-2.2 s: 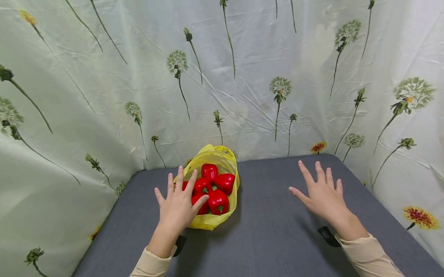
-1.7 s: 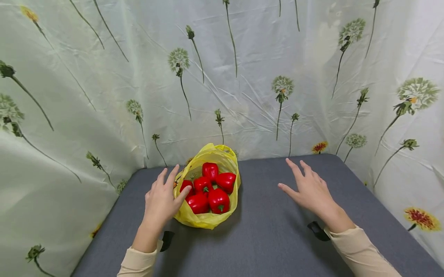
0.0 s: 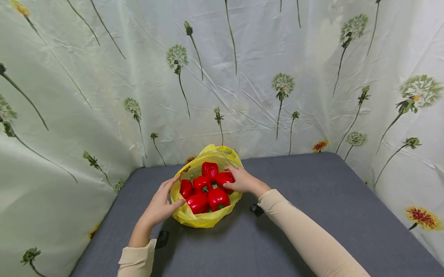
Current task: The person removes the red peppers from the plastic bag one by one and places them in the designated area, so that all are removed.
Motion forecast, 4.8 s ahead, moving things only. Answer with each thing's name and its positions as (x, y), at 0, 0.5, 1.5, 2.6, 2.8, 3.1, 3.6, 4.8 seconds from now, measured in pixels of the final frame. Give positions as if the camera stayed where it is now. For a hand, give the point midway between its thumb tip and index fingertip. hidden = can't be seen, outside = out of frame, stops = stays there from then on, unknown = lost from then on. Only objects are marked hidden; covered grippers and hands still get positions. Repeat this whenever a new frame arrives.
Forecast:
red bell pepper: (225, 181) (225, 181) (228, 179) (249, 163) (254, 163) (268, 163) (286, 170) (287, 172)
right hand: (222, 178) (224, 182) (225, 178) (249, 161) (256, 160) (269, 160) (287, 167) (286, 171)

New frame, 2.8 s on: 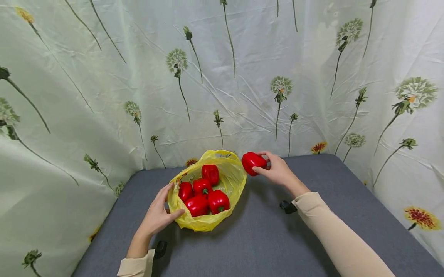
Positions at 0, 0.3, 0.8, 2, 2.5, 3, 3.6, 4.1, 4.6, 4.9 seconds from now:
red bell pepper: (253, 164) (267, 164) (285, 170) (285, 173) (283, 173) stops
right hand: (255, 162) (268, 162) (285, 168) (285, 172) (285, 173) (285, 169) (275, 163) (258, 163) (236, 170) (226, 177)

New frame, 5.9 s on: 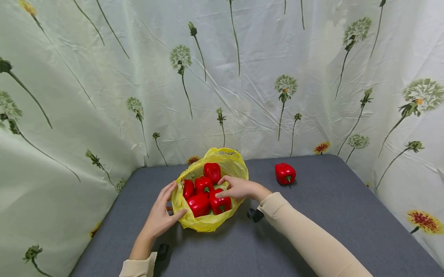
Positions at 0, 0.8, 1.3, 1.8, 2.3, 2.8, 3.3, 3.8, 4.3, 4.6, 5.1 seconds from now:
red bell pepper: (221, 202) (220, 202) (220, 202) (220, 202) (220, 199) (226, 192) (239, 181) (250, 174) (263, 167) (273, 164) (286, 162)
right hand: (216, 193) (213, 198) (213, 198) (213, 198) (215, 194) (221, 189) (236, 177) (246, 169) (262, 161) (272, 158) (287, 157)

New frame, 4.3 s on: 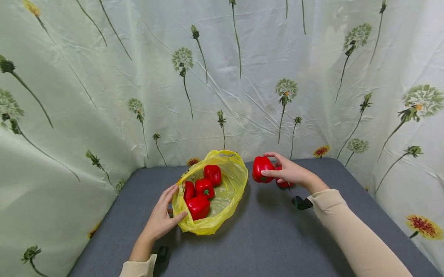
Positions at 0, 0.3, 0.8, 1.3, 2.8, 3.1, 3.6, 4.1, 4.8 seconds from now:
red bell pepper: (264, 169) (273, 167) (286, 164) (298, 165) (305, 175) (305, 175) stops
right hand: (262, 164) (272, 161) (287, 159) (298, 159) (307, 169) stops

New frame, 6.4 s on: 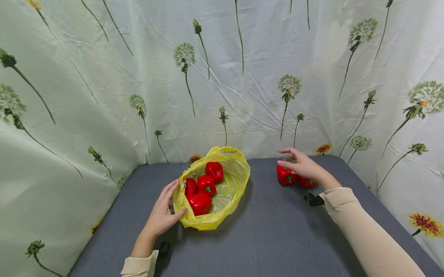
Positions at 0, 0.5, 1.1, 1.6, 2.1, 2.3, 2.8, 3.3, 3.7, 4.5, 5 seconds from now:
red bell pepper: (200, 203) (200, 203) (200, 203) (200, 203) (200, 203) (200, 203) (200, 203) (200, 203) (199, 204) (201, 203) (211, 200)
right hand: (277, 158) (259, 162) (238, 168) (221, 178) (210, 184) (207, 187) (203, 194) (201, 198) (197, 201) (200, 201) (208, 197)

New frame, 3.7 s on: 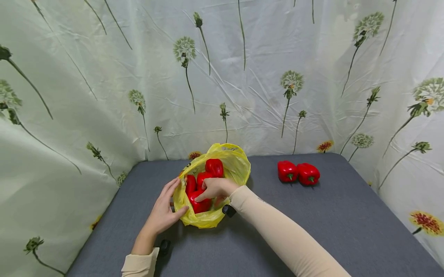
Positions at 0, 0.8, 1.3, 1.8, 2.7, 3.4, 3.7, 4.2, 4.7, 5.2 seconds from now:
red bell pepper: (200, 202) (202, 201) (212, 198) (213, 199) (211, 198) (215, 194) (217, 190) (221, 185) (233, 176) (247, 168)
right hand: (197, 199) (200, 198) (208, 195) (212, 190) (208, 195) (210, 189) (212, 184) (216, 179) (229, 169) (247, 160)

